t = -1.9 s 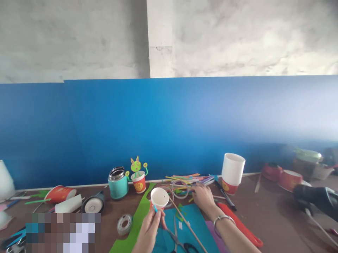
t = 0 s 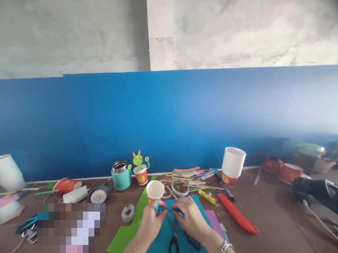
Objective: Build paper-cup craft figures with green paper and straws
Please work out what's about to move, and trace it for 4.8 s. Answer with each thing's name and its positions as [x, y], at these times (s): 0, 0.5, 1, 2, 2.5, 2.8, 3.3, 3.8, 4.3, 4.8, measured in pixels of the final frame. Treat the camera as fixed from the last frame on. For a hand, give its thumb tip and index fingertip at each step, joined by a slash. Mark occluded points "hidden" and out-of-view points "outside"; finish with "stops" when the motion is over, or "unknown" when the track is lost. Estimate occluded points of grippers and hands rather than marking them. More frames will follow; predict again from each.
left hand: [167, 210]/[168, 209] [169, 208]/[172, 210] [168, 207]/[171, 209] [169, 210]/[172, 215] [168, 209]/[171, 211] [169, 210]/[172, 214] [168, 209]/[170, 211] [169, 210]/[172, 213] [169, 211]/[168, 224] [170, 208]/[169, 206]

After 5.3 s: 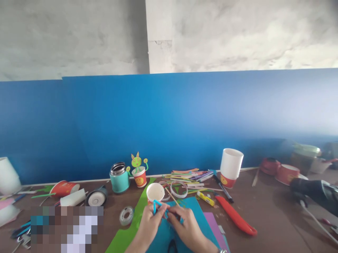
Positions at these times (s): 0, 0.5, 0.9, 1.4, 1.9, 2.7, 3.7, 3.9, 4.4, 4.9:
blue straw bundle: [155, 208] [156, 208] [160, 210] [158, 208] [157, 216] [170, 228] [173, 230] [173, 231] [173, 229] [173, 232]
single blue straw: [168, 209] [168, 208] [166, 206] [164, 203] [160, 204] hidden hidden hidden hidden hidden
left hand: [167, 203]/[168, 212] [166, 203]/[166, 213] [169, 206]/[172, 215] [165, 204]/[169, 212] [163, 204]/[167, 216] [178, 225]/[182, 233] [176, 218]/[180, 227] [176, 217]/[177, 231] [176, 216]/[178, 224] [178, 219]/[181, 218]
right hand: [168, 213]/[165, 218] [175, 202]/[172, 211] [192, 176]/[189, 180] [188, 173]/[185, 175] [165, 226]/[169, 234] [173, 216]/[172, 229] [176, 211]/[169, 207] [177, 212]/[169, 208] [178, 212]/[167, 207] [172, 213]/[166, 214]

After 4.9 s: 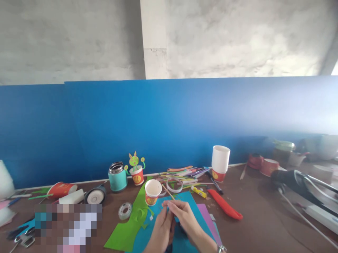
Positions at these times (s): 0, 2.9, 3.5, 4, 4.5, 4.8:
blue straw bundle: [169, 219] hidden [159, 190] [157, 190] [159, 192] [160, 193]
clear tape roll: [125, 211] [169, 192] [171, 193] stops
right hand: [168, 201]/[162, 205] [169, 189]/[165, 196] [174, 194]/[173, 206] [176, 191]/[176, 201] [179, 193]/[178, 199] [176, 192]/[177, 203]

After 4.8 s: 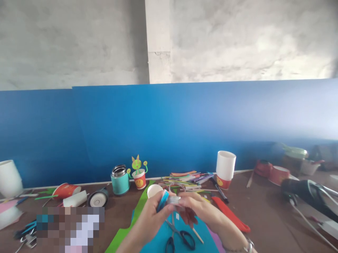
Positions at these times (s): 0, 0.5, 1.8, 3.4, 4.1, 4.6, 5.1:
blue straw bundle: [163, 200] [164, 198] [162, 199] [159, 197] [158, 197] [157, 193] [162, 199]
left hand: [176, 203]/[176, 203] [173, 197]/[174, 199] [173, 199]/[174, 199] [168, 197]/[169, 198] [166, 196]/[168, 198] [166, 192]/[166, 190] [171, 199]/[169, 204]
right hand: [179, 200]/[180, 212] [180, 196]/[180, 209] [184, 203]/[180, 212] [180, 203]/[174, 207] [179, 209]/[172, 209] [171, 204]/[168, 206] [172, 208]/[172, 209]

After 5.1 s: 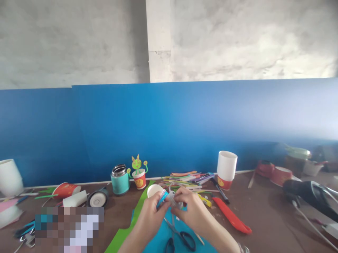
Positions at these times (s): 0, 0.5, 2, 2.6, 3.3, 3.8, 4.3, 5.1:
blue straw bundle: [162, 200] [161, 199] [170, 209] [176, 214] [170, 204] stops
clear tape roll: [174, 199] [176, 202] [186, 191] [180, 195] [182, 202] [181, 204] [179, 209] [181, 206]
left hand: [171, 200]/[169, 205] [170, 196]/[169, 200] [179, 203]/[180, 216] [184, 212]/[186, 228] [177, 201]/[177, 215] [174, 202]/[177, 212] [172, 203]/[174, 212] [173, 201]/[176, 218]
right hand: [172, 209]/[172, 210] [171, 207]/[168, 198] [181, 187]/[176, 188] [176, 192]/[172, 194] [176, 199]/[172, 207] [176, 201]/[173, 212] [176, 204]/[173, 212] [176, 200]/[174, 210]

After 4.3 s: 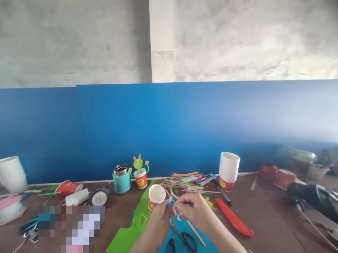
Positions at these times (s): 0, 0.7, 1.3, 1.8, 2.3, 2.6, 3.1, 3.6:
clear tape roll: [181, 209] [182, 207] [183, 206] [183, 206] [182, 205] [181, 203] stops
right hand: [178, 204]/[175, 212] [177, 201]/[176, 211] [177, 201]/[175, 208] [178, 201]/[175, 208] [178, 205]/[173, 202] [178, 204]/[173, 197] [179, 205]/[173, 186] [178, 206]/[173, 189]

